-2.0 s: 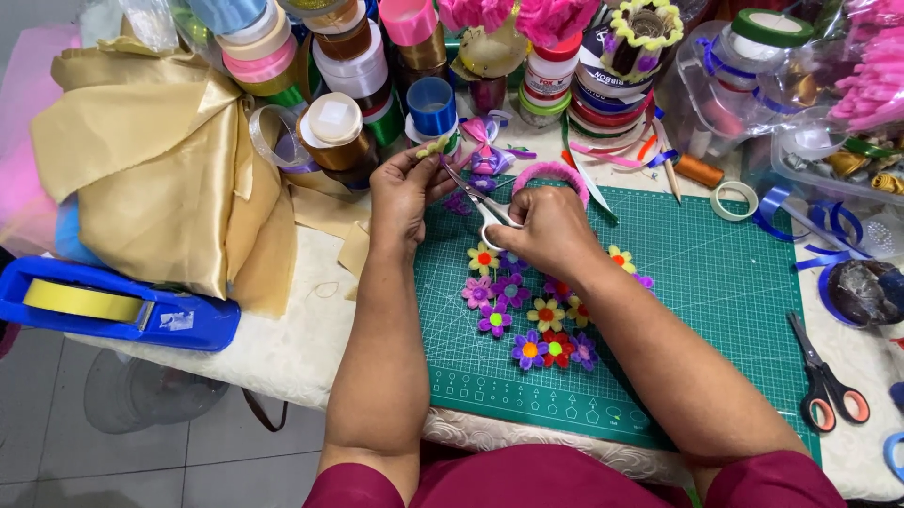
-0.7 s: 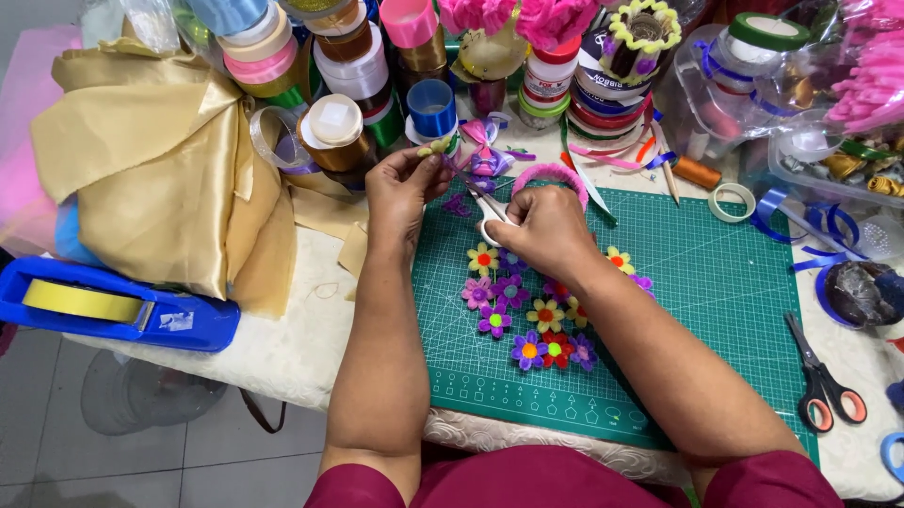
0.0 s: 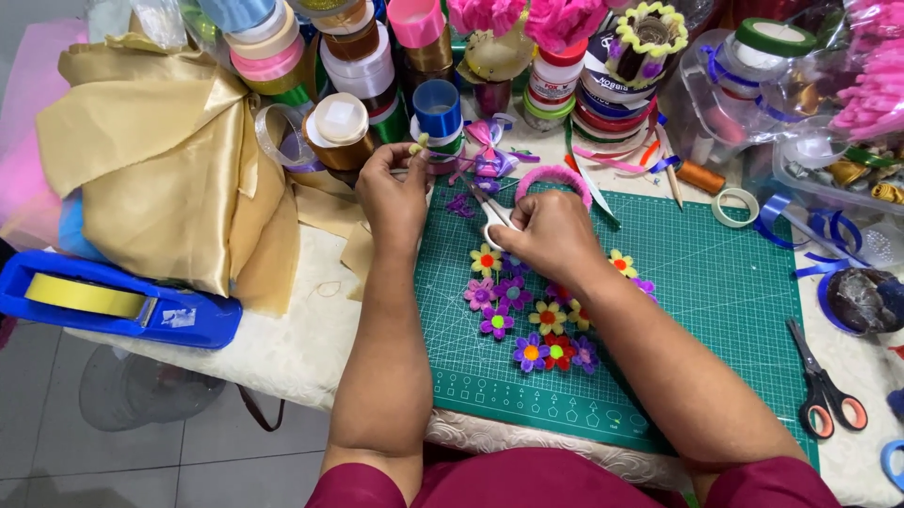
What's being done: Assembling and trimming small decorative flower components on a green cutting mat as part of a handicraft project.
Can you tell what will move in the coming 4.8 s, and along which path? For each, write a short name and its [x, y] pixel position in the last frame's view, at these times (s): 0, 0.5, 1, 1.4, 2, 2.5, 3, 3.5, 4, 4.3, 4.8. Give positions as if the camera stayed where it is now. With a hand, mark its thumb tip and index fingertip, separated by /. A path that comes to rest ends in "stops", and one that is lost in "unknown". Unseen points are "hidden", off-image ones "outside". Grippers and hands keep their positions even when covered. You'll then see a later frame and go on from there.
white-handled scissors: [489, 207] [497, 195] [525, 163] [512, 172] [521, 161] [523, 161] [528, 159] [522, 158] [528, 160] [519, 169] [513, 175]
yellow pipe-cleaner flower with stem: [421, 143] [427, 150] [459, 165] [467, 166] [472, 156] [478, 144] [479, 144] [493, 161] [494, 158] [474, 153] [452, 138]
left hand: [419, 151]/[414, 147] [438, 160]/[430, 167] [470, 173]/[468, 183] [470, 173]/[467, 180] [499, 191]/[494, 164] [497, 162]/[496, 162] [500, 159]/[498, 161] [517, 166]/[517, 165] [516, 167]/[516, 162] [496, 158]/[496, 146] [474, 147]/[474, 139]
right hand: [497, 237]/[518, 243] [506, 226]/[527, 232] [535, 187]/[542, 178] [530, 188]/[527, 180] [529, 188]/[521, 186] [518, 187]/[519, 190] [516, 178]/[516, 178] [522, 186]/[512, 185] [520, 181]/[511, 189] [520, 193]/[510, 198] [514, 198]/[506, 204]

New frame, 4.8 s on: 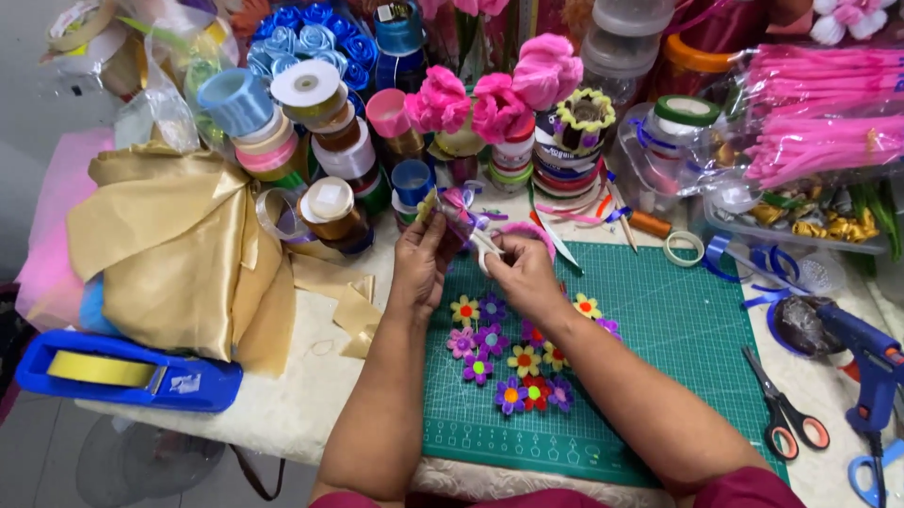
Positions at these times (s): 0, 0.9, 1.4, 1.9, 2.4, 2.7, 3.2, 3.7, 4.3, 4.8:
yellow pipe-cleaner flower with stem: [425, 207] [415, 191] [416, 186] [435, 188] [433, 190] [433, 188] [433, 190] [417, 190] [426, 189] [427, 190]
left hand: [445, 214]/[445, 207] [440, 224]/[433, 208] [436, 224]/[426, 201] [454, 231]/[444, 203] [454, 231]/[444, 203] [454, 229]/[444, 202] [454, 230]/[443, 202] [445, 226]/[433, 202] [454, 232]/[438, 202] [457, 231]/[442, 204]
right hand: [481, 256]/[474, 262] [474, 272]/[494, 262] [485, 282]/[499, 263] [483, 285]/[498, 277] [481, 277]/[499, 273] stops

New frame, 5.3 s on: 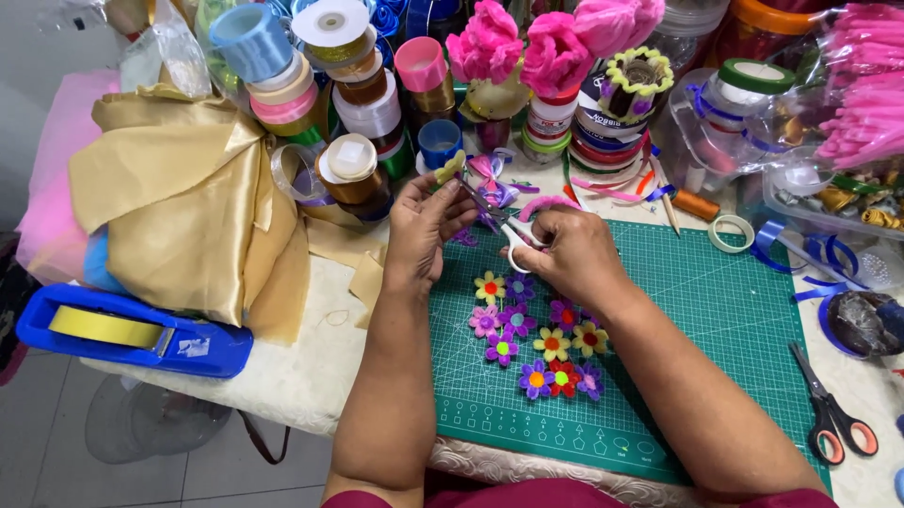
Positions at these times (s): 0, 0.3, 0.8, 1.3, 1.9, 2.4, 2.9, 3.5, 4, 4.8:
yellow pipe-cleaner flower with stem: [449, 168] [447, 172] [448, 177] [447, 176] [423, 170] [425, 170] [427, 173] [433, 175] [434, 175] [424, 172]
left hand: [455, 183]/[448, 176] [454, 181]/[449, 167] [456, 179]/[452, 174] [454, 180]/[451, 174] [437, 176]/[413, 160] [440, 176]/[394, 161] [442, 178]/[401, 163] [448, 181]/[415, 163] [448, 183]/[418, 164] [438, 180]/[409, 160]

